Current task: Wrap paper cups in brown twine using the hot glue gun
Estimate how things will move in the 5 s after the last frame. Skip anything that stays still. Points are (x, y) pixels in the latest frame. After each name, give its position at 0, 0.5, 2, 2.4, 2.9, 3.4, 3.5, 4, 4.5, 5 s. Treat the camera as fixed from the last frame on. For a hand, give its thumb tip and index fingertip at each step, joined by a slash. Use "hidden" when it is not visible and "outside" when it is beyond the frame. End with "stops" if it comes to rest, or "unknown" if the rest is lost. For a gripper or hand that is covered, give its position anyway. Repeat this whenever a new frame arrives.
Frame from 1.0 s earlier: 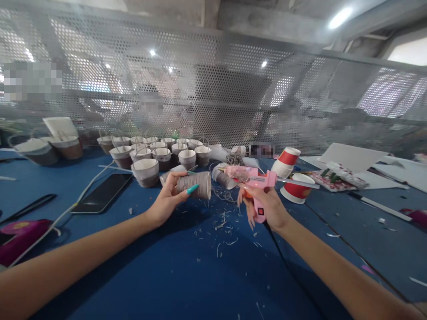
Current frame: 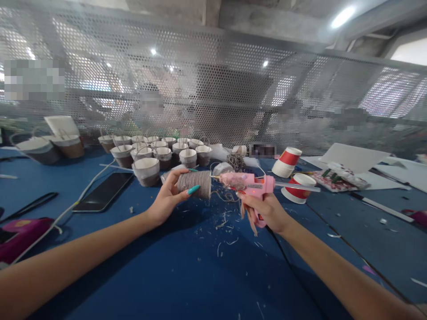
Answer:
twine-wrapped paper cup: (194, 185) (194, 184) (193, 184) (194, 188) (200, 196) (203, 199) (202, 199) (203, 201) stops
pink hot glue gun: (250, 185) (249, 186) (260, 177) (263, 191) (269, 201) hidden hidden hidden hidden hidden
strand of brown twine: (226, 197) (226, 197) (226, 197) (226, 197) (221, 216) (224, 201) (224, 201) (224, 197) stops
left hand: (193, 190)/(189, 173) (192, 189)/(188, 172) (191, 187)/(187, 172) (193, 185)/(192, 173) (195, 190)/(198, 180) (200, 193)/(202, 182) (200, 194)/(202, 182) (203, 200)/(203, 184) (202, 203)/(203, 186) (201, 207)/(201, 188)
right hand: (236, 195)/(246, 211) (236, 198)/(248, 212) (246, 186)/(250, 197) (265, 190)/(277, 183) (226, 215)/(230, 209) (257, 192)/(230, 196) (255, 192)/(226, 194) (251, 191)/(223, 191) stops

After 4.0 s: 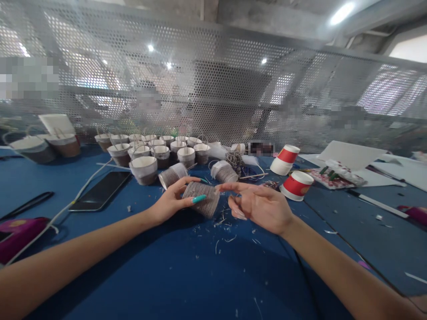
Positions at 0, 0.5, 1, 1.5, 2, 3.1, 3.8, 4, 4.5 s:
twine-wrapped paper cup: (202, 199) (203, 200) (202, 201) (203, 201) (203, 202) (203, 203) (204, 203) (205, 200) (201, 188)
strand of brown twine: (222, 196) (223, 195) (223, 195) (223, 195) (224, 194) (223, 189) (226, 183) (226, 182) (231, 200)
left hand: (201, 199)/(201, 182) (200, 201)/(201, 184) (199, 205)/(199, 186) (198, 211)/(196, 190) (200, 214)/(204, 187) (197, 216)/(201, 189) (201, 215)/(203, 190) (201, 212)/(204, 185) (197, 201)/(197, 179)
right hand: (248, 189)/(220, 189) (248, 191)/(219, 190) (249, 191)/(219, 189) (250, 191)/(221, 189) (252, 189)/(222, 187) (248, 187)/(224, 183) (254, 177)/(240, 175) (257, 177)/(243, 178) (249, 208)/(244, 211)

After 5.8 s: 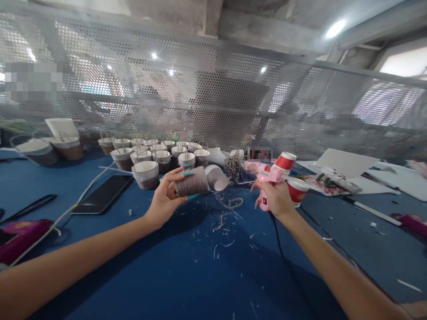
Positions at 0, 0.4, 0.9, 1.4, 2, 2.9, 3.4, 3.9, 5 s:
twine-wrapped paper cup: (191, 182) (192, 182) (194, 185) (194, 186) (194, 186) (193, 186) (195, 188) (190, 185) (201, 195)
pink hot glue gun: (268, 175) (270, 175) (251, 193) (249, 193) (248, 193) (249, 193) (251, 192) (269, 190) (261, 197)
left hand: (190, 198)/(183, 180) (188, 190)/(184, 168) (185, 186)/(179, 165) (186, 187)/(182, 166) (186, 187)/(184, 166) (186, 187)/(183, 166) (186, 191)/(186, 169) (180, 185)/(180, 165) (193, 192)/(197, 177)
right hand: (256, 183)/(254, 190) (259, 181)/(257, 188) (237, 203)/(241, 211) (236, 202)/(241, 210) (237, 203)/(244, 211) (239, 204)/(247, 214) (238, 201)/(243, 208) (268, 196)/(274, 201) (244, 201)/(238, 216)

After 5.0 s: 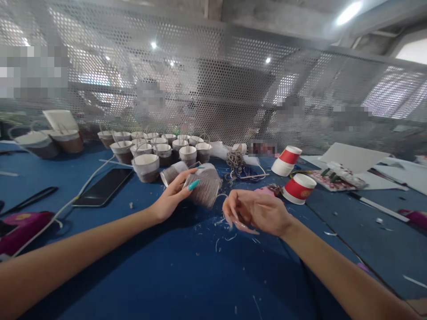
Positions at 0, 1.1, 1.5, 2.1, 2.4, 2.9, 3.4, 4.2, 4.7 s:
twine-wrapped paper cup: (203, 188) (211, 201) (212, 204) (212, 204) (212, 205) (213, 207) (213, 206) (211, 203) (208, 201)
strand of brown twine: (223, 197) (230, 196) (231, 194) (232, 194) (232, 194) (231, 193) (230, 188) (231, 180) (230, 177)
left hand: (194, 185)/(198, 171) (205, 207)/(206, 188) (204, 214)/(206, 191) (204, 217)/(204, 193) (205, 218)/(204, 194) (205, 221)/(205, 196) (203, 220)/(206, 196) (202, 216)/(204, 192) (205, 213)/(207, 189)
right hand: (248, 195)/(241, 211) (237, 193)/(234, 199) (241, 192)/(236, 196) (242, 191)/(240, 194) (242, 191)/(240, 194) (240, 190)/(238, 194) (247, 186)/(237, 181) (263, 175)/(240, 165) (250, 180)/(240, 175)

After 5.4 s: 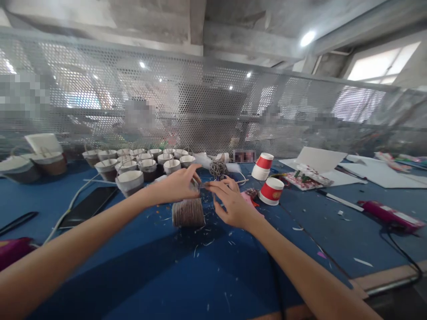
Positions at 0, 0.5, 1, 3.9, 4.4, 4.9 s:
blue-handled scissors: hidden hidden hidden hidden (236, 142) (229, 186)
strand of brown twine: (202, 188) (203, 184) (199, 177) (189, 174) (184, 169) (184, 168)
left hand: (199, 195)/(205, 168) (197, 179)/(203, 178) (194, 166)/(197, 161) (188, 162)/(190, 162) (183, 156)/(187, 156) (179, 154)/(182, 153)
right hand: (216, 202)/(204, 189) (221, 195)/(210, 183) (240, 180)/(241, 175) unknown

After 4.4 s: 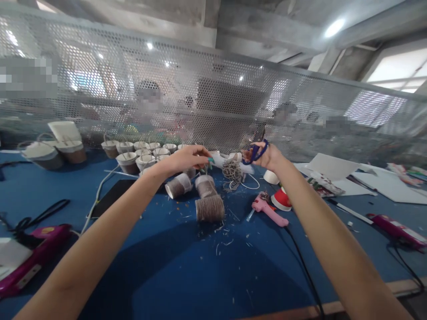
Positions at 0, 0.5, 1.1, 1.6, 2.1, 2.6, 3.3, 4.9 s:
blue-handled scissors: (258, 148) (252, 193) (258, 203) (244, 205) (242, 208) (245, 207) (238, 207) (256, 204)
strand of brown twine: (210, 173) (208, 172) (208, 170) (211, 173) (213, 173) (212, 173) (213, 172) (158, 190)
left hand: (211, 161)/(212, 160) (205, 158)/(207, 156) (206, 157)/(206, 157) (209, 160)/(213, 158) (211, 161)/(216, 159) (209, 161)/(214, 159) (208, 157)/(213, 154) (170, 171)/(171, 173)
right hand: (252, 144)/(251, 149) (258, 176)/(255, 204) (257, 201)/(251, 213) (240, 215)/(246, 204) (240, 222)/(242, 201) (243, 219)/(246, 199) (241, 216)/(243, 201) (246, 197)/(255, 211)

